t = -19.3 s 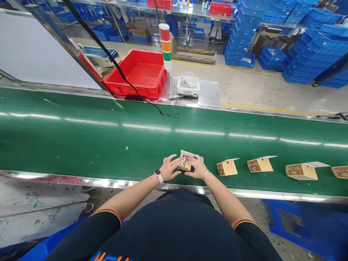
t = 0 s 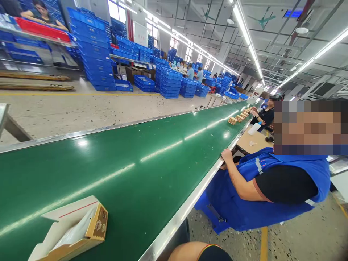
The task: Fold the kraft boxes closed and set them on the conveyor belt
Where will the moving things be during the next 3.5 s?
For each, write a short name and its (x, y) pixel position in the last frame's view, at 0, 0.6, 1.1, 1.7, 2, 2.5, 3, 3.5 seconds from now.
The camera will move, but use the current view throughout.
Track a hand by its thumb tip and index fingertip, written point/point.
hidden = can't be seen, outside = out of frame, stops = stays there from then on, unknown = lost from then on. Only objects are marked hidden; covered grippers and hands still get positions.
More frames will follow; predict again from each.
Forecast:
small kraft box: (75, 231) (75, 231) (126, 197) (139, 188) (148, 182) (150, 191) stops
small kraft box: hidden outside outside outside outside outside (127, 181) (137, 177)

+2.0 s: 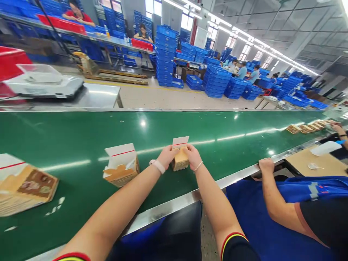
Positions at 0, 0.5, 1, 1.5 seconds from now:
small kraft box: (122, 169) (122, 169) (160, 158) (168, 158)
left hand: (182, 150)/(179, 148) (180, 178)/(182, 168) (156, 164)/(159, 158) (168, 154)/(161, 149)
right hand: (182, 150)/(183, 145) (221, 146)/(221, 142) (155, 165)/(153, 155) (169, 155)/(174, 147)

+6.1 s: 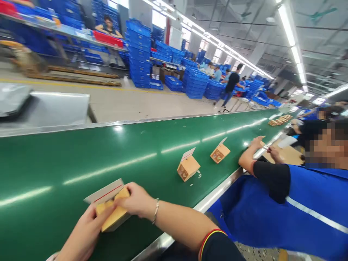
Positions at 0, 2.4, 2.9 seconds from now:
small kraft box: (113, 209) (185, 178) (185, 178)

